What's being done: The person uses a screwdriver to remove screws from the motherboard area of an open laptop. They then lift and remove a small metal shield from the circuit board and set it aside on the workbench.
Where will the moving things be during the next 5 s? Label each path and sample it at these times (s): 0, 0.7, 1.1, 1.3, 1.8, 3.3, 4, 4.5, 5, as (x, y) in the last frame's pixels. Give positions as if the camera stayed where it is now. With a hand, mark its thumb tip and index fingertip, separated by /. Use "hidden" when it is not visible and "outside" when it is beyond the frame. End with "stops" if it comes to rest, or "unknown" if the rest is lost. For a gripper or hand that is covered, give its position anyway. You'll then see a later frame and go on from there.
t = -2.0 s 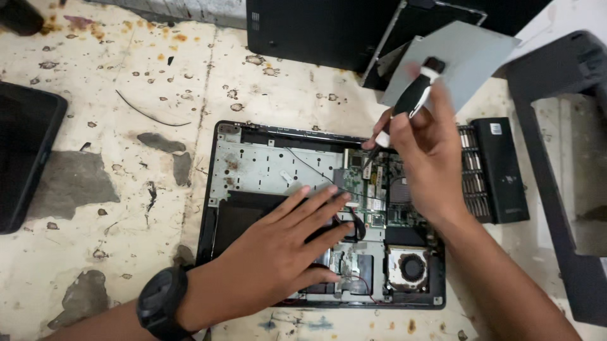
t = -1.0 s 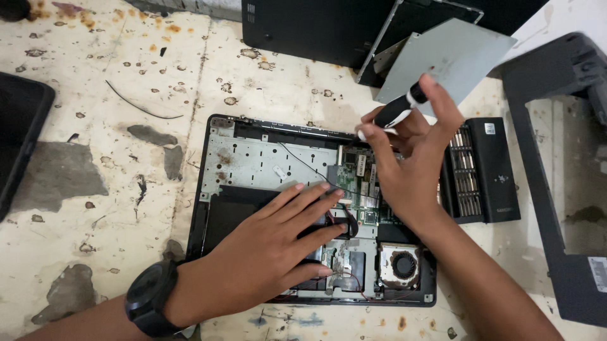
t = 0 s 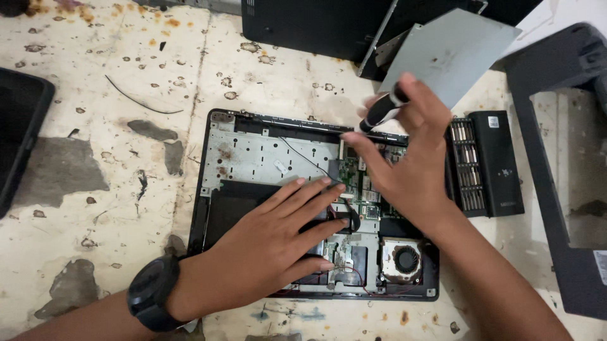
right hand: (347, 134)/(405, 84) (351, 132)/(414, 85) (359, 122)/(422, 80) (352, 128)/(422, 83) (350, 133)/(413, 83) (354, 129)/(408, 76) (359, 136)/(397, 73) (355, 135)/(407, 74) (361, 126)/(411, 65)

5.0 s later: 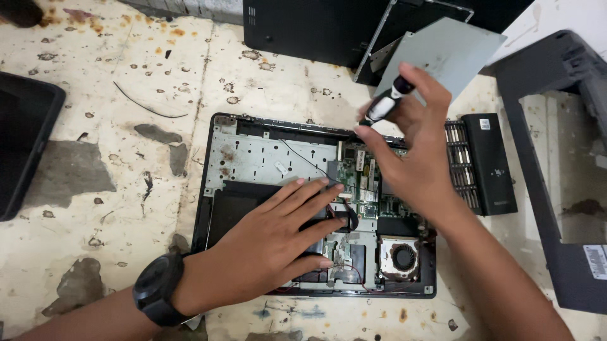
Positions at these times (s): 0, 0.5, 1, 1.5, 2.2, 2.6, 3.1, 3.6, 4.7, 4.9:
black and white screwdriver: (381, 107) (373, 111) (390, 105) (395, 129) (491, 173) (464, 195) (447, 213) (444, 206) (415, 200) (408, 198)
left hand: (331, 264)/(347, 221) (331, 264)/(347, 219) (329, 252)/(346, 218) (320, 201)/(327, 198) (319, 206)/(322, 201) (315, 184)/(312, 177) (311, 91)/(309, 93) (308, 94)/(309, 91) (331, 215)/(348, 209) (333, 215)/(351, 206)
right hand: (358, 128)/(403, 69) (359, 132)/(390, 75) (359, 126)/(420, 70) (355, 168)/(427, 76) (444, 173)/(562, 141) (421, 201)/(509, 180) (416, 212)/(488, 205) (415, 207)/(483, 197) (383, 206)/(446, 184) (378, 207)/(435, 181)

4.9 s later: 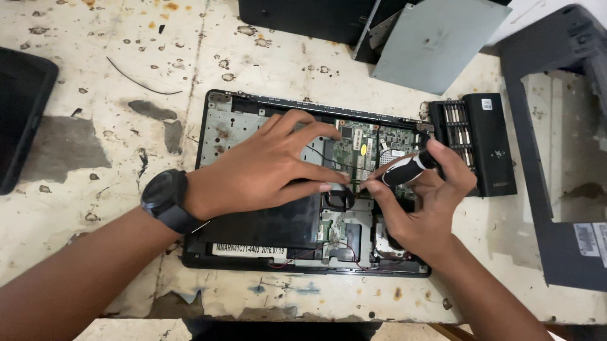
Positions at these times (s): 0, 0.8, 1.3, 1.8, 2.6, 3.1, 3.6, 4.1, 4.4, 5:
black and white screwdriver: (402, 171) (400, 169) (394, 180) (385, 185) (391, 182) (388, 181) (390, 186) (393, 180) (390, 178) (385, 178)
right hand: (372, 182)/(428, 152) (371, 181)/(426, 149) (369, 192)/(423, 157) (366, 200)/(407, 164) (383, 189)/(415, 158) (374, 192)/(409, 158) (359, 201)/(412, 166) (368, 191)/(416, 156) (382, 188)/(410, 151) (368, 192)/(402, 152)

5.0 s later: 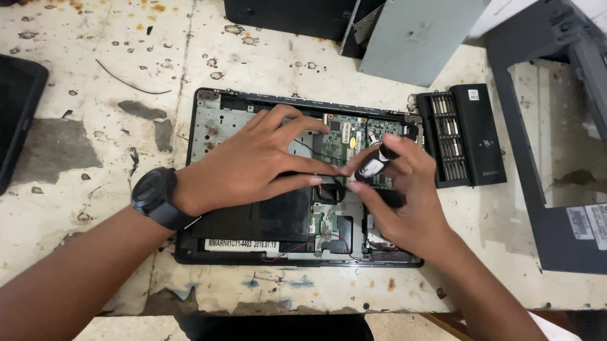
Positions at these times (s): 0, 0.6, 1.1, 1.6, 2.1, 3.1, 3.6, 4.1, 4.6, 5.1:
black and white screwdriver: (371, 167) (389, 164) (417, 167) (444, 180) (578, 153) (495, 181) (480, 141) (480, 137) stops
left hand: (316, 185)/(335, 172) (316, 185)/(335, 172) (324, 199)/(339, 167) (317, 190)/(326, 180) (288, 84)/(284, 78) (283, 73)/(291, 57) (345, 226)/(379, 180) (345, 221)/(374, 180) stops
right hand: (356, 181)/(385, 139) (364, 173)/(415, 141) (383, 171)/(465, 151) (408, 162)/(517, 183) (533, 137)/outside (465, 181)/(557, 170) (459, 143)/(526, 127) (460, 137)/(529, 121) (462, 133)/(530, 118) (456, 134)/(523, 114)

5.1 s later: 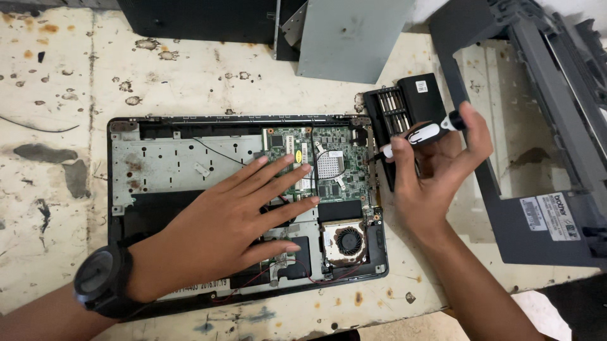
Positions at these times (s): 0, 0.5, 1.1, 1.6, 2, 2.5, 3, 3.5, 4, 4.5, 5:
black and white screwdriver: (422, 135) (408, 140) (410, 142) (412, 136) (410, 141) (412, 139) (412, 141) (413, 136) (416, 137) (421, 137) (422, 151)
right hand: (401, 136)/(461, 113) (395, 147)/(435, 120) (383, 150)/(442, 119) (390, 147)/(444, 115) (381, 148)/(445, 118) (392, 150)/(446, 111) (378, 152)/(449, 118) (386, 147)/(448, 106) (392, 148)/(450, 109) (395, 147)/(459, 112) (399, 156)/(466, 132)

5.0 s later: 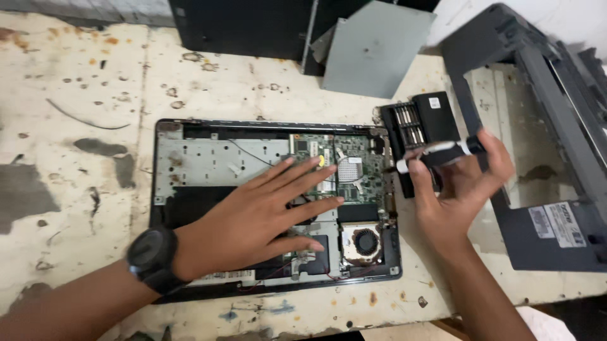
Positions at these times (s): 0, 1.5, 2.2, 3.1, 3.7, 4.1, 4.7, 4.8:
black and white screwdriver: (437, 155) (375, 251) (384, 245) (445, 155) (407, 156) stops
left hand: (316, 245)/(346, 198) (245, 91)/(251, 81) (236, 82)/(245, 70) (284, 183)/(293, 172) (282, 186)/(295, 175) stops
right hand: (416, 160)/(478, 138) (349, 251)/(432, 267) (354, 240)/(443, 262) (423, 151)/(492, 140) (388, 159)/(431, 128) (389, 159)/(431, 126) stops

